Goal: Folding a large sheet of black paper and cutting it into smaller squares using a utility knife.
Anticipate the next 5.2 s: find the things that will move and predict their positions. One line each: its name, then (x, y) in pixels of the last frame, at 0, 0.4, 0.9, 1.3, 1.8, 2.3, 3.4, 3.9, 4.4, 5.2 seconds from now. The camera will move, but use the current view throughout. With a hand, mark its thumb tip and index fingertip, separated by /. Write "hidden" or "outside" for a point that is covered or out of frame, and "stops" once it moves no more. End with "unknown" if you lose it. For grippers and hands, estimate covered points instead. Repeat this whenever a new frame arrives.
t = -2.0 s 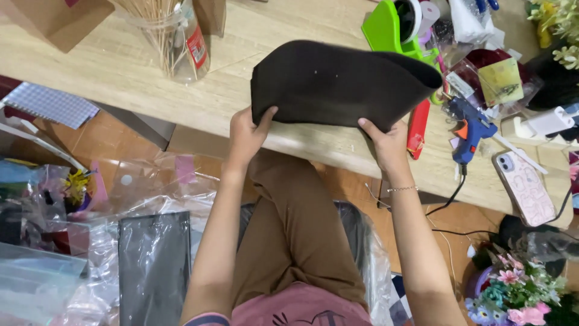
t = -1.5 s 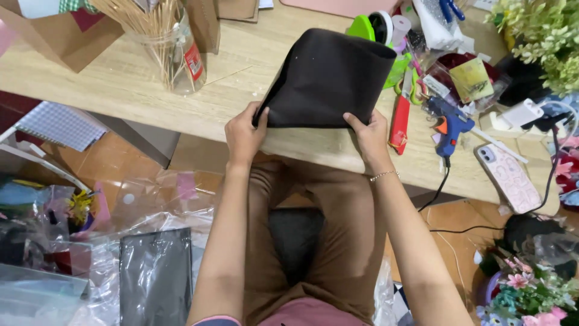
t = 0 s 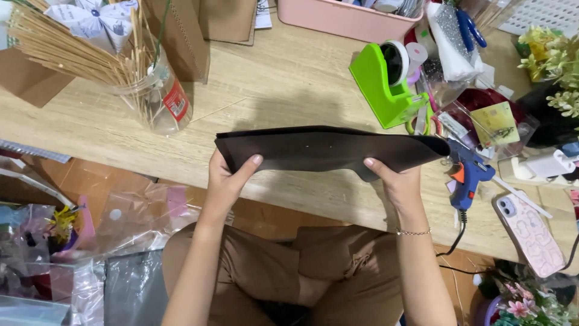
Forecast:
large folded black paper stack: (326, 149) (328, 151) (325, 144) (324, 141) (293, 160) (297, 157) (298, 161) (294, 154) stops
left hand: (256, 162)/(248, 146) (257, 163)/(253, 150) (251, 155)/(258, 152) (253, 155)/(261, 158) (240, 186)/(256, 199) (245, 191)/(259, 211) (246, 189)/(257, 216) (227, 170)/(241, 184) (227, 182)/(224, 173) (235, 170)/(227, 169)
right hand: (365, 166)/(382, 141) (359, 170)/(375, 145) (357, 168)/(376, 140) (354, 165)/(371, 146) (342, 163)/(350, 143) (249, 199)/(237, 173) (339, 152)/(345, 142) (336, 150)/(343, 141) (338, 149)/(345, 139) (334, 148)/(341, 133)

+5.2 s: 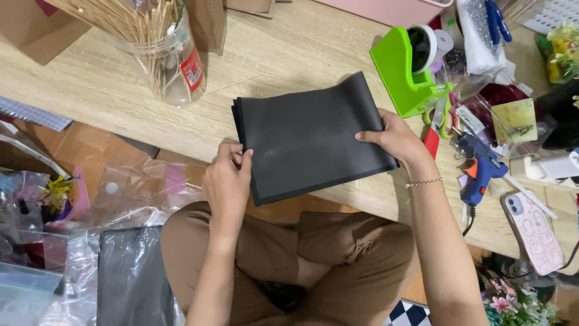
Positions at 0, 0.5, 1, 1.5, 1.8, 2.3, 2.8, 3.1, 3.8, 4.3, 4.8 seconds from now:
large folded black paper stack: (312, 140) (314, 138) (316, 133) (311, 135) (304, 137) (299, 138) (304, 137) stops
left hand: (249, 153)/(241, 151) (264, 152)/(253, 152) (263, 149)/(257, 150) (264, 148)/(270, 140) (268, 146)/(289, 142) (266, 147)/(289, 143) (299, 128)/(316, 118) (330, 123)/(331, 110) (330, 128)/(328, 111) (327, 127)/(327, 105) (323, 128)/(326, 104)
right hand: (352, 138)/(360, 124) (366, 131)/(372, 114) (365, 128)/(374, 113) (366, 127)/(374, 110) (350, 134)/(353, 114) (315, 149)/(320, 135) (316, 160)/(313, 138) (325, 163)/(321, 144) (359, 168)/(365, 142) (362, 160)/(366, 159) (363, 159)/(367, 166)

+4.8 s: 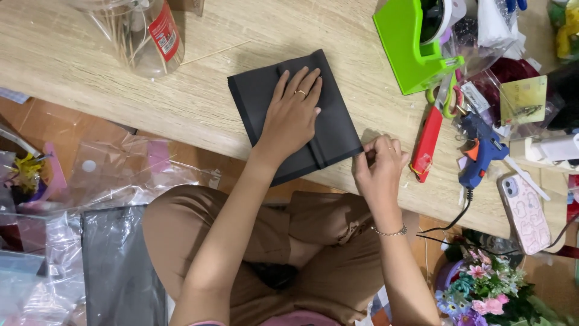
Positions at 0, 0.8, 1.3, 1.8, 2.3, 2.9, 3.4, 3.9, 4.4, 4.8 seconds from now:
red utility knife: (430, 135) (430, 135) (430, 135) (428, 138) (378, 223) (371, 196) (366, 170) (372, 174) (376, 169) (393, 179)
left hand: (316, 109)/(320, 82) (320, 107)/(320, 80) (319, 105)/(321, 82) (317, 106)/(319, 84) (318, 103)/(319, 96) (318, 105)/(320, 97) (318, 106)/(322, 95) (339, 120)/(324, 87) stops
right hand: (359, 145)/(364, 153) (362, 146)/(365, 152) (382, 161)/(381, 150) (412, 144)/(440, 116) (367, 234)/(368, 208) (361, 204)/(377, 186) (355, 171)/(373, 164) (360, 172)/(380, 172) (364, 169)/(376, 159) (375, 179)/(385, 169)

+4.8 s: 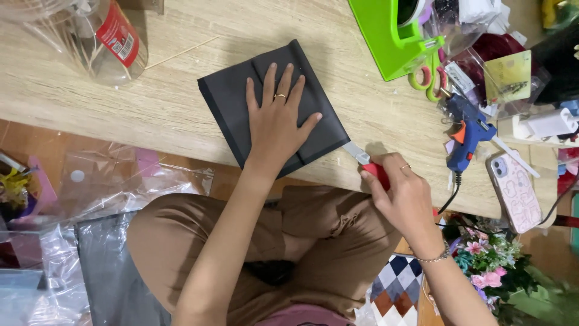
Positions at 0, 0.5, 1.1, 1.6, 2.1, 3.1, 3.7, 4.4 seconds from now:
red utility knife: (378, 176) (368, 162) (370, 157) (382, 160) (384, 160) (383, 150) (359, 121) (367, 120)
right hand: (362, 174)/(372, 163) (353, 159)/(360, 149) (355, 156)/(362, 146) (369, 160)/(374, 149) (369, 159)/(376, 150) (367, 150)/(373, 139) (345, 122)/(352, 112) (352, 122)/(358, 110)

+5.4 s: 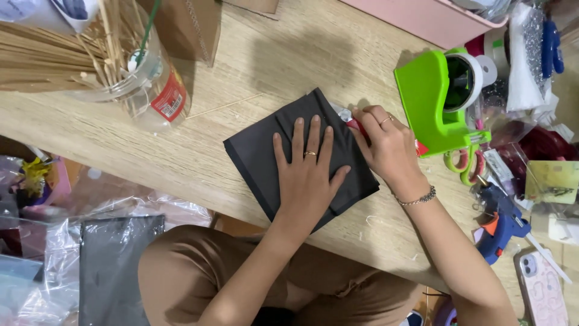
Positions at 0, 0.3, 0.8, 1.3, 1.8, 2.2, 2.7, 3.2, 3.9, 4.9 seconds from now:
large folded black paper stack: (302, 164) (300, 163) (299, 163) (289, 175) stops
red utility knife: (365, 129) (362, 119) (361, 101) (439, 218) (448, 228) stops
narrow black paper strip: hidden hidden hidden (307, 168) (304, 184) (275, 180) (280, 157) outside (321, 33) (287, 91)
left hand: (349, 165)/(331, 129) (348, 161)/(328, 127) (347, 162)/(326, 127) (288, 159)/(272, 119) (211, 243)/(210, 223) (229, 244)/(238, 227) (236, 227)/(242, 210) (198, 180)/(197, 161) (202, 160)/(209, 142) (238, 225)/(248, 197)
right hand: (351, 126)/(353, 115) (346, 119)/(348, 107) (348, 103)/(356, 89) (428, 217)/(445, 213) (400, 228)/(414, 211) (297, 179)/(257, 133) (296, 169)/(272, 147) (401, 21)/outside (304, 44)/(287, 19) (349, 170)/(357, 148)

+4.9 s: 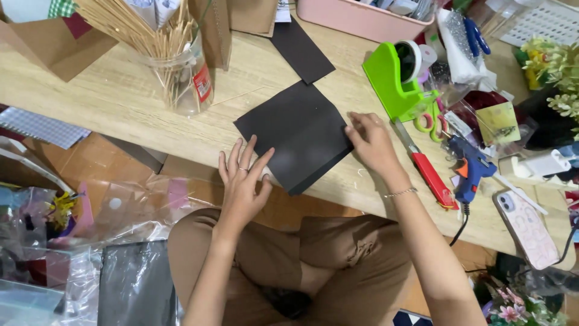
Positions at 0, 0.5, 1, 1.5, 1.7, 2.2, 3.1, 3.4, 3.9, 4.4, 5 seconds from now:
bunch of black paper squares: (295, 132) (296, 132) (312, 130) (294, 120) (292, 141) (304, 161) (320, 131) (323, 128) (324, 132) (308, 119) (323, 124)
left hand: (266, 176)/(273, 149) (265, 148)/(280, 134) (281, 123)/(292, 115) (235, 120)/(242, 115) (247, 135)/(251, 134) (272, 148)/(265, 153) (269, 114)/(271, 92) (270, 115)/(274, 100) (276, 121)/(256, 91) (264, 114)/(267, 105) (265, 118)/(265, 107)
right hand: (346, 131)/(349, 116) (348, 115)/(345, 111) (354, 121)/(347, 116) (358, 133)/(344, 110) (358, 120)/(339, 114) (344, 135)/(349, 113) (369, 120)/(374, 116) (375, 117)/(376, 116) (378, 121)/(376, 116) (359, 127)/(370, 117) (382, 128)/(387, 125)

